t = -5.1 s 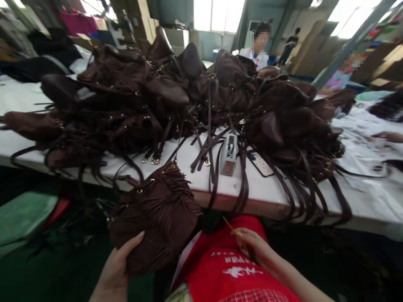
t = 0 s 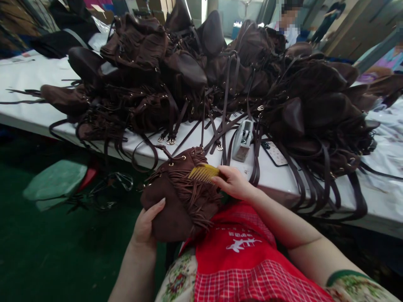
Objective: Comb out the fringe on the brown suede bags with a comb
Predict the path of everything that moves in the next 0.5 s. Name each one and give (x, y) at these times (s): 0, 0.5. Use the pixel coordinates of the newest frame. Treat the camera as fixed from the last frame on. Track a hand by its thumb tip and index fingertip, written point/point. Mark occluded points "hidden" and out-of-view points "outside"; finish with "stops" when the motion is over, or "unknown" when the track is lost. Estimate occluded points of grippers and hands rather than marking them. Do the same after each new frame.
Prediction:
yellow wide-tooth comb: (205, 173) (228, 194)
brown suede fringed bag: (180, 197) (158, 192)
left hand: (165, 200)/(164, 191) (132, 201)/(137, 186)
right hand: (210, 179)/(219, 182) (229, 193)/(231, 201)

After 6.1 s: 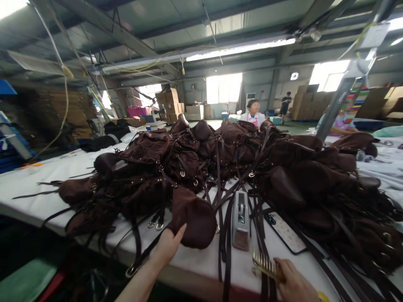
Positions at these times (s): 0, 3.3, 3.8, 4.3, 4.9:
yellow wide-tooth comb: (267, 268) outside outside outside outside
brown suede fringed bag: (191, 218) hidden hidden outside outside
right hand: (283, 275)/(274, 262) outside outside outside outside

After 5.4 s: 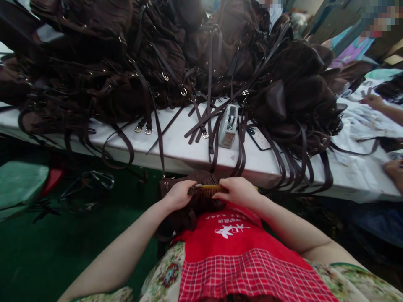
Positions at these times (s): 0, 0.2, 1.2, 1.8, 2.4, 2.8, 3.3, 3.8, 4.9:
yellow wide-tooth comb: (208, 190) (214, 177) (199, 182) (192, 191) (197, 188) (207, 173) (205, 172) (203, 164) (185, 180)
brown suede fringed bag: (186, 206) (190, 206) (173, 200) (165, 207) (173, 217) (181, 208) (178, 212) (179, 211) (174, 206)
left hand: (197, 192)/(199, 193) (193, 192)/(193, 193) (188, 200)/(189, 198) (202, 218)/(202, 220) (191, 177)/(201, 179) (199, 188)/(201, 194) (198, 194)/(200, 202) (193, 190)/(193, 197) (206, 198)/(204, 206)
right hand: (211, 200)/(222, 195) (218, 182)/(224, 183) (202, 200)/(199, 185) (198, 206)/(180, 204) (209, 210)/(188, 208) (205, 175)/(193, 171) (203, 179)/(190, 175) (208, 176)/(207, 174) (193, 181)/(197, 182)

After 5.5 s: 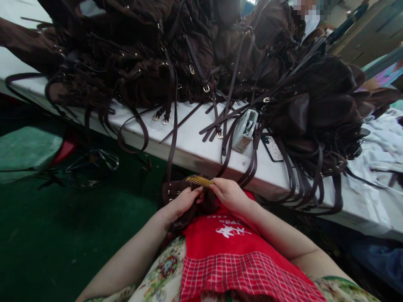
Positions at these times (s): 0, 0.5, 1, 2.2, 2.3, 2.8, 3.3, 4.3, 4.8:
yellow wide-tooth comb: (201, 181) (201, 184) (201, 183) (201, 188) (201, 186) (223, 160) (201, 176) (177, 199) (160, 235)
brown suede fringed bag: (186, 204) (181, 199) (183, 200) (183, 193) (182, 193) (188, 194) (179, 188) (173, 189) (178, 194)
left hand: (204, 187)/(200, 199) (212, 196)/(211, 202) (214, 210)/(216, 210) (207, 191)/(203, 201) (209, 194)/(206, 204) (186, 175)/(192, 185) (172, 155)/(171, 163) (152, 166)/(150, 168) (184, 166)/(193, 165)
right hand: (210, 186)/(212, 190) (210, 188)/(210, 187) (209, 186)/(208, 185) (210, 191)/(211, 191) (212, 189)/(213, 190) (226, 167)/(224, 171) (200, 196)/(200, 183) (184, 219)/(180, 212) (185, 231)/(187, 227)

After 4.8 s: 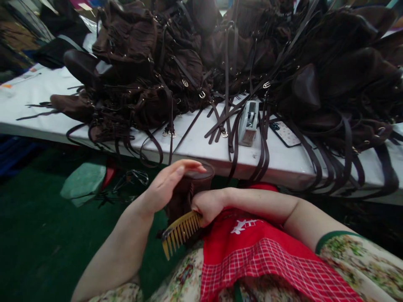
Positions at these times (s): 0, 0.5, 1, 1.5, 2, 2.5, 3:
yellow wide-tooth comb: (181, 232) (211, 171) (227, 157) (219, 192) (221, 185) (213, 167) (235, 172)
brown suede fringed bag: (188, 195) (195, 222) (201, 216) (200, 218) (200, 216) (202, 219) (198, 213)
left hand: (185, 170)/(193, 168) (219, 199)/(219, 196) (219, 191)/(222, 195) (214, 190)/(214, 189) (216, 188)/(216, 189) (229, 203)/(234, 210) (217, 189)/(221, 198)
right hand: (203, 227)/(204, 223) (224, 186)/(221, 184) (221, 178)/(219, 169) (225, 215)/(218, 200) (228, 206)/(222, 202) (218, 186)/(215, 184) (228, 190)/(228, 185)

